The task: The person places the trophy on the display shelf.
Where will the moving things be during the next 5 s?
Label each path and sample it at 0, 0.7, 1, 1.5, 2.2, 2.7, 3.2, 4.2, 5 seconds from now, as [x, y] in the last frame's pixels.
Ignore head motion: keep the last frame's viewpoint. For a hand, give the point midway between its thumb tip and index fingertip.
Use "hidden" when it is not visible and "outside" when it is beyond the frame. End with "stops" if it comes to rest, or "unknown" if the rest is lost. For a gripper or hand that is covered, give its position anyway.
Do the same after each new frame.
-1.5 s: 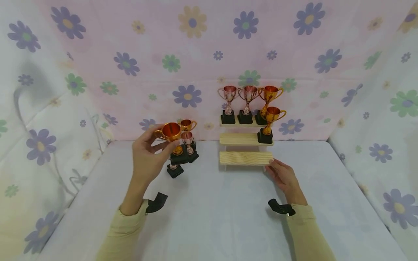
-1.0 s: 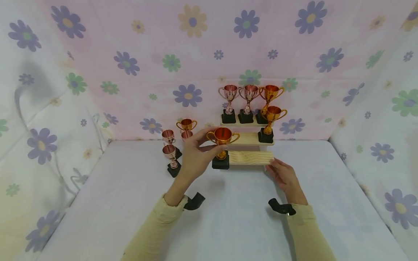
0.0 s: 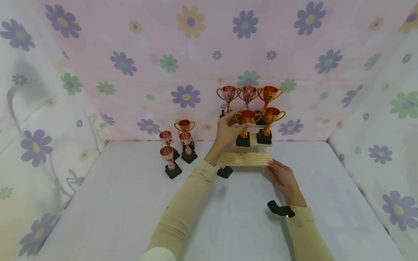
left hand: [244, 117] [248, 116] [248, 116] [239, 120] [186, 192] [146, 170] [155, 153] [163, 152] [166, 153]

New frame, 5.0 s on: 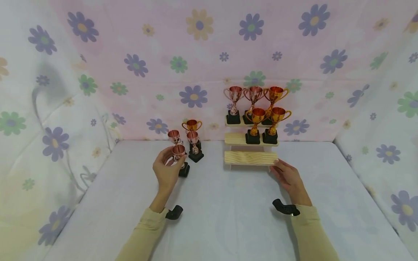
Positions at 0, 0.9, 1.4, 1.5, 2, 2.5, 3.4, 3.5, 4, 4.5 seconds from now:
rose-pink trophy with black base: [181, 160] [216, 153] [232, 139] [233, 135] [237, 130] stops
left hand: [174, 151] [210, 144] [226, 129] [228, 125] [232, 119] [232, 116] [231, 116] [229, 117] [219, 151] [194, 173]

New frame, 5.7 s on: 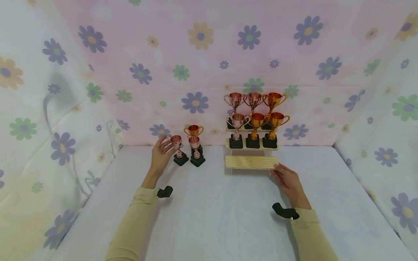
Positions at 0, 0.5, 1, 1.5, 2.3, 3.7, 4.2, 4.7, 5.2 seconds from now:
rose-pink trophy with black base: [178, 150] [179, 152] [179, 156] [181, 162] [233, 154] [264, 151] [270, 151] stops
left hand: [167, 141] [172, 145] [172, 149] [174, 151] [228, 146] [263, 140] [269, 140] [271, 140] [254, 153]

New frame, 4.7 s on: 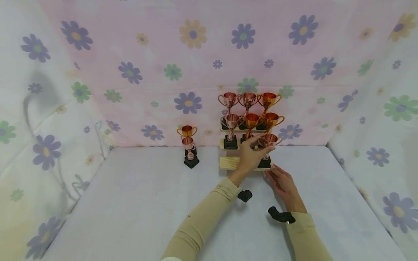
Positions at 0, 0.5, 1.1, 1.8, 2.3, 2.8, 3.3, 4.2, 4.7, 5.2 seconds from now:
rose-pink trophy with black base: [190, 153] [190, 153] [190, 153] [190, 153] [193, 154] [195, 155] [196, 154] [220, 154] [231, 155] [245, 152]
left hand: [266, 140] [248, 154] [184, 168] [172, 140] [181, 141] [190, 145] [192, 145] [215, 144] [227, 144] [240, 142]

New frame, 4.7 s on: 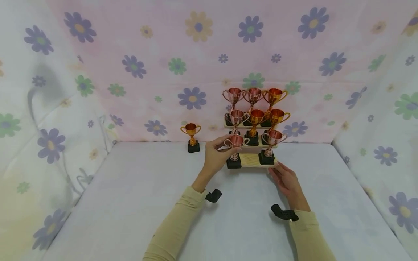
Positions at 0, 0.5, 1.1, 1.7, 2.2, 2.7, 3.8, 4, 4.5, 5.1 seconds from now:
rose-pink trophy with black base: [235, 152] [249, 149] [252, 148] stops
gold trophy with black base: [192, 138] [192, 138] [192, 138] [192, 138] [192, 138] [192, 138] [192, 139] [193, 139] [196, 141] [209, 146]
left hand: [231, 141] [245, 139] [250, 138] [236, 147] [197, 157] [181, 149] [185, 131] [188, 129] [191, 132] [208, 138]

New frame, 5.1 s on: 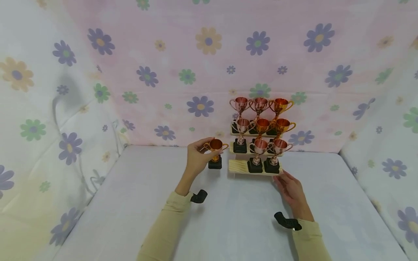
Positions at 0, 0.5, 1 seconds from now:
gold trophy with black base: [216, 154] [236, 157] [239, 156]
left hand: [214, 144] [236, 147] [238, 144]

